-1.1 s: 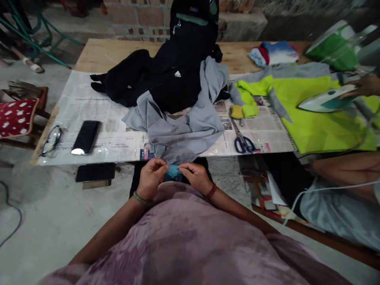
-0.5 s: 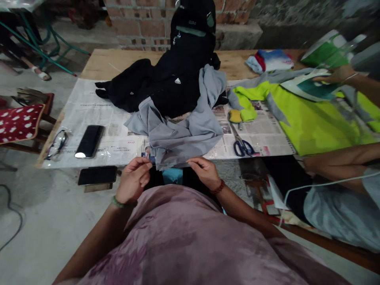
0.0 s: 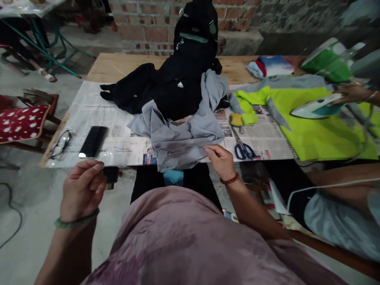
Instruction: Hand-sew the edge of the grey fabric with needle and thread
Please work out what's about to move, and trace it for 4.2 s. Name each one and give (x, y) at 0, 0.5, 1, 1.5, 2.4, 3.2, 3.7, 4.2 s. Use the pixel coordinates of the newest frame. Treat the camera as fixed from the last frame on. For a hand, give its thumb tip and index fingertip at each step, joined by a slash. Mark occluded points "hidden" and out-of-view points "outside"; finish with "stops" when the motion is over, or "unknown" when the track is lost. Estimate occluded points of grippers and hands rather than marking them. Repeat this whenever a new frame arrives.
needle and thread: (153, 155) (162, 163) (174, 170) (197, 167) hidden hidden (225, 146) (208, 152)
left hand: (104, 166)/(97, 163) (107, 171)/(102, 167) (122, 173)/(118, 169) (148, 179)/(144, 178) (166, 163)/(174, 159) (148, 129)/(147, 121) (152, 153)/(152, 151) (157, 147)/(161, 140)
right hand: (206, 150)/(202, 149) (221, 161)/(216, 160) (227, 172)/(225, 172) (254, 155)/(250, 160) (204, 157)/(207, 148) (212, 117)/(213, 120) (299, 146)/(311, 134) (250, 160)/(241, 156)

